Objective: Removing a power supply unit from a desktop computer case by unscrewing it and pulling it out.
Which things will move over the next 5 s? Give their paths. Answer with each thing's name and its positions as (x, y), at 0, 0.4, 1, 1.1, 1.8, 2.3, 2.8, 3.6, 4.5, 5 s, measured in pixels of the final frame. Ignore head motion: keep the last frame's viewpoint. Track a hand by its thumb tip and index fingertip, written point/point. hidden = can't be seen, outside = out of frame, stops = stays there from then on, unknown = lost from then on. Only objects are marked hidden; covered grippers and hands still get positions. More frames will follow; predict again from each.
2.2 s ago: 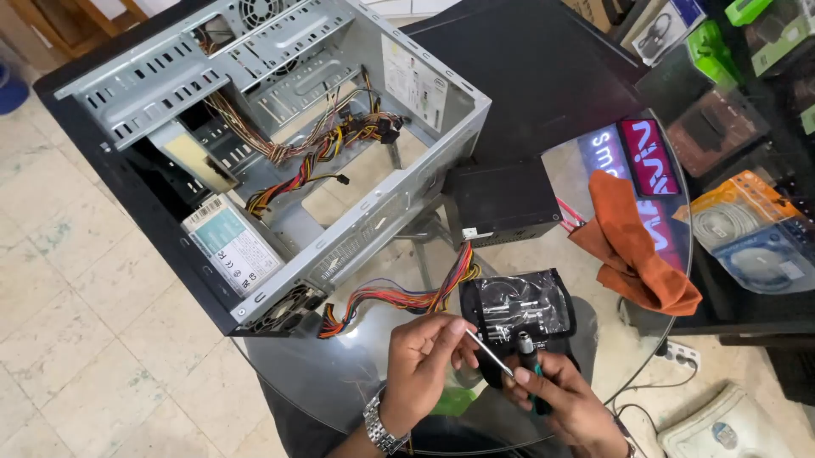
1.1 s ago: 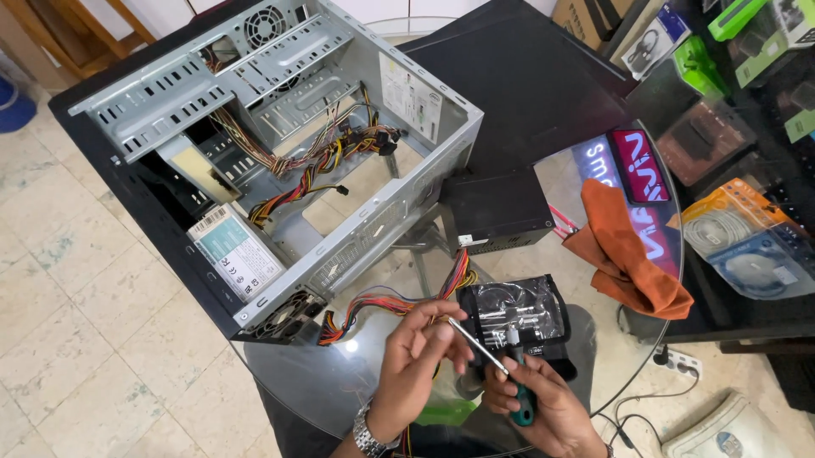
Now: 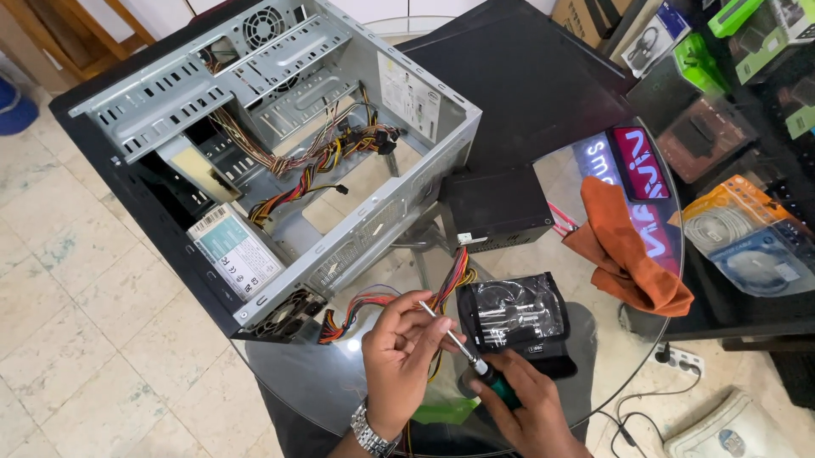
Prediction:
green-handled screwdriver: (494, 383) (489, 381) (489, 381) (489, 380) (498, 377) (529, 379) (670, 341) (805, 282) (682, 243) (676, 298)
metal screwdriver shaft: (450, 335) (452, 341) (456, 346) (457, 346) (461, 338) (477, 360) (693, 298) outside (669, 206) (650, 286)
black screwdriver bit pouch: (516, 318) (516, 318) (516, 318) (516, 318) (516, 318) (520, 310) (565, 315) (678, 230) (620, 191) (597, 233)
orange cloth: (625, 252) (625, 252) (625, 252) (625, 252) (625, 252) (625, 252) (625, 252) (625, 252) (625, 252) (627, 306)
multicolored cable bundle of the black power supply: (427, 295) (427, 295) (427, 295) (427, 295) (427, 295) (427, 295) (421, 307) (430, 306) (442, 303) (438, 299)
left hand: (444, 322)/(435, 296) (455, 334)/(442, 307) (463, 345)/(452, 318) (464, 347)/(453, 318) (419, 308)/(436, 314) (412, 387)/(409, 372) (377, 339)/(383, 324) (388, 341)/(396, 324) (390, 342)/(395, 323) (383, 320)/(394, 298)
right hand: (475, 387)/(476, 358) (480, 382)/(465, 364) (475, 377)/(466, 363) (477, 377)/(468, 363) (500, 383)/(485, 385) (525, 390)/(526, 368) (639, 331)/(641, 325) (737, 259)/(783, 280) (645, 244)/(669, 239) (650, 305)/(664, 304)

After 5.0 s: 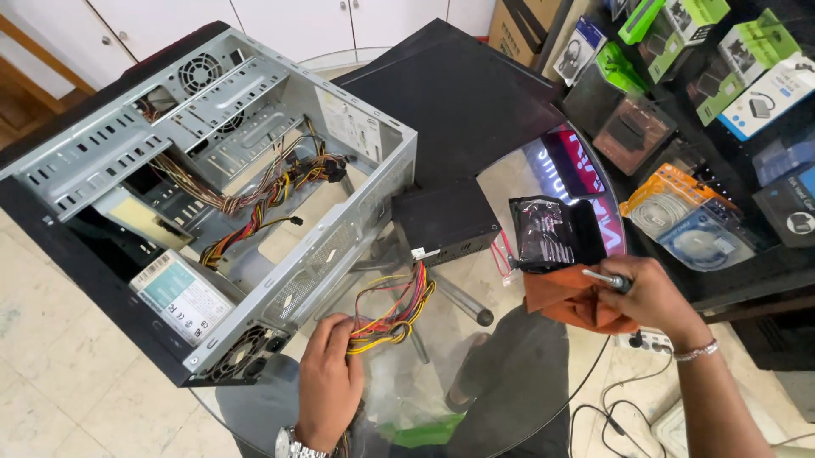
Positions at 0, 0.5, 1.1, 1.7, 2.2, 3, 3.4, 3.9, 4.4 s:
green-handled screwdriver: (623, 284) (646, 232) (501, 409) (571, 270) (475, 114) (572, 337) (467, 221) (465, 201) (435, 236)
metal screwdriver shaft: (599, 276) (673, 189) (660, 203) (640, 226) (430, 74) (530, 326) (413, 209) (426, 197) (389, 205)
orange cloth: (576, 298) (591, 278) (562, 301) stops
multicolored cable bundle of the black power supply: (392, 318) (402, 281) (419, 242) (426, 273) (407, 302) (414, 320) (399, 323) (408, 319) (390, 335)
open desktop computer case: (213, 197) (213, 197) (213, 197) (213, 197) (213, 197) (213, 197) (214, 197) (205, 201) (192, 217)
left hand: (348, 348)/(356, 324) (374, 272)/(377, 257) (413, 180)/(423, 182) (397, 237)/(403, 213) (377, 352)/(347, 327) (194, 392)/(178, 378) (235, 351)/(210, 330) (227, 335)/(207, 336) (225, 358)/(222, 352)
right hand: (602, 293)/(613, 291) (607, 250)/(635, 250) (459, 424)/(465, 432) (493, 270)/(536, 294) (456, 127)/(455, 114) (539, 349)/(556, 339) (444, 224)/(433, 222) (466, 208)/(436, 193) (420, 268)/(427, 267)

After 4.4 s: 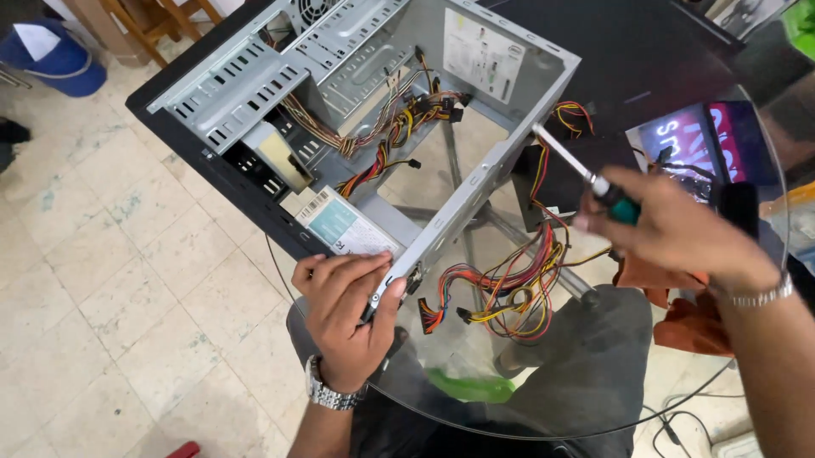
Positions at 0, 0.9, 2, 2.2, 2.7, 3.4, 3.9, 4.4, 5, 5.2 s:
green-handled screwdriver: (613, 197) (465, 382) (453, 369) (481, 396) (474, 376) (465, 387) (463, 387) (471, 376) stops
metal screwdriver shaft: (563, 154) (415, 345) (408, 331) (426, 353) (421, 341) (421, 350) (421, 351) (419, 342) stops
left hand: (403, 276)/(393, 269) (376, 297)/(375, 265) (441, 350)/(441, 346) (441, 348)/(443, 345) (435, 348)/(445, 338) (432, 347)/(442, 338) (398, 325)/(424, 322) (444, 365)/(451, 345) (432, 361)/(436, 340) (434, 364)/(437, 339)
right hand: (583, 229)/(591, 229) (459, 396)/(451, 360) unknown

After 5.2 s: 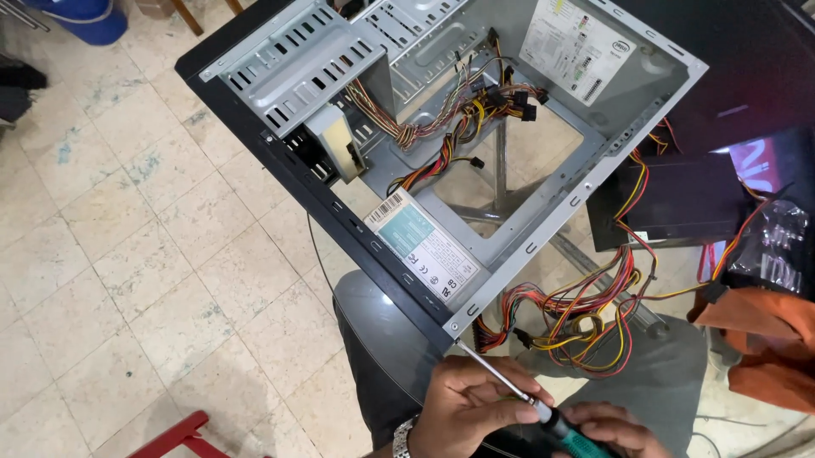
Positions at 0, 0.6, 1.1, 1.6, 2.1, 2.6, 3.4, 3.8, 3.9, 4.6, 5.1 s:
green-handled screwdriver: (555, 424) (562, 424) outside outside outside (609, 393) (602, 379) (601, 383) (597, 377) (614, 377) (618, 382)
metal screwdriver shaft: (494, 371) (497, 372) (531, 411) (754, 405) (735, 384) (547, 336) (537, 328) (540, 328) stops
left hand: (538, 417)/(539, 387) (455, 354)/(475, 330) (500, 352)/(525, 355) (666, 370)/(655, 388) (704, 412)/(685, 403) (545, 325)/(559, 316) (536, 311)/(549, 308) (539, 316)/(554, 314) (585, 342)/(584, 337) (593, 364)/(603, 331) (612, 371)/(603, 351)
right hand: outside/(579, 419) (564, 449)/(585, 418) outside outside outside (615, 413)/(604, 382) (625, 386)/(584, 376) (618, 410)/(593, 366) (607, 402)/(605, 369) (627, 403)/(625, 372) (611, 408)/(636, 388)

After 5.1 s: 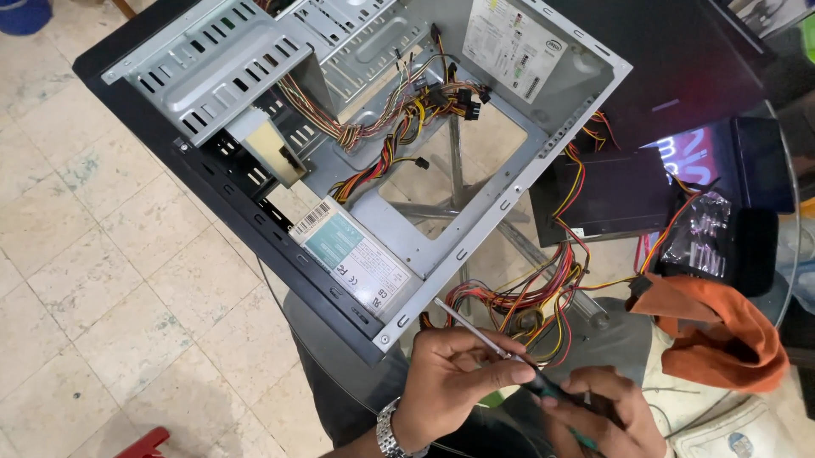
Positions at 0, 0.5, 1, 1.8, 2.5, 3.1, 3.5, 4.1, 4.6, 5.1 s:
green-handled screwdriver: (539, 383) (538, 377) (539, 376) (531, 373) (537, 396) outside (664, 382) (656, 360) (643, 362) (643, 362)
metal screwdriver shaft: (472, 329) (473, 327) (471, 325) (469, 324) (486, 347) (677, 396) (628, 328) (624, 310) (615, 307) (615, 307)
left hand: (531, 373)/(525, 353) (523, 375)/(530, 345) (537, 384)/(537, 364) (525, 389)/(529, 343) (467, 327)/(492, 306) (664, 399)/(652, 395) (627, 347)/(628, 327) (657, 386)/(654, 349) (461, 375)/(403, 338) (478, 416)/(405, 287)
right hand: (534, 408)/(557, 387) (546, 401)/(550, 375) (532, 421)/(565, 359) (557, 390)/(551, 369) (551, 412)/(561, 401) outside (693, 391)/(707, 396) (675, 371)/(682, 365) (705, 377)/(715, 371) (761, 409)/(740, 281)

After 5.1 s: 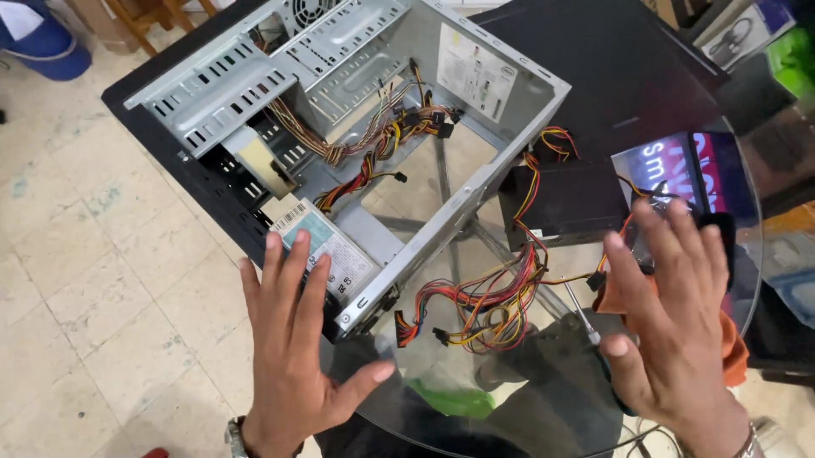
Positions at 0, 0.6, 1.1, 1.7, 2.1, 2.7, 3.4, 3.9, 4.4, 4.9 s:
multicolored cable bundle of the black power supply: (489, 305) (489, 305) (489, 305) (489, 305) (489, 305) (489, 305) (491, 316) (505, 315) stops
open desktop computer case: (337, 142) (337, 142) (337, 142) (337, 142) (337, 142) (337, 142) (335, 147) (341, 145) (337, 138) (377, 129)
left hand: (396, 367)/(333, 256) (447, 303)/(420, 161) (431, 295)/(410, 168) (355, 335)/(304, 272) (330, 329)/(298, 279) (356, 348)/(304, 277) (368, 325)/(346, 306) (318, 289)/(222, 242) (293, 248)/(212, 201) (313, 215)/(241, 160)
right hand: (614, 345)/(604, 247) (563, 194)/(583, 127) (559, 223)/(577, 163) (400, 274)/(377, 235) (345, 279)/(266, 230) (395, 301)/(386, 267) (459, 286)/(460, 262) (579, 97)/(582, 87) (546, 92)/(549, 95) (574, 101)/(574, 108)

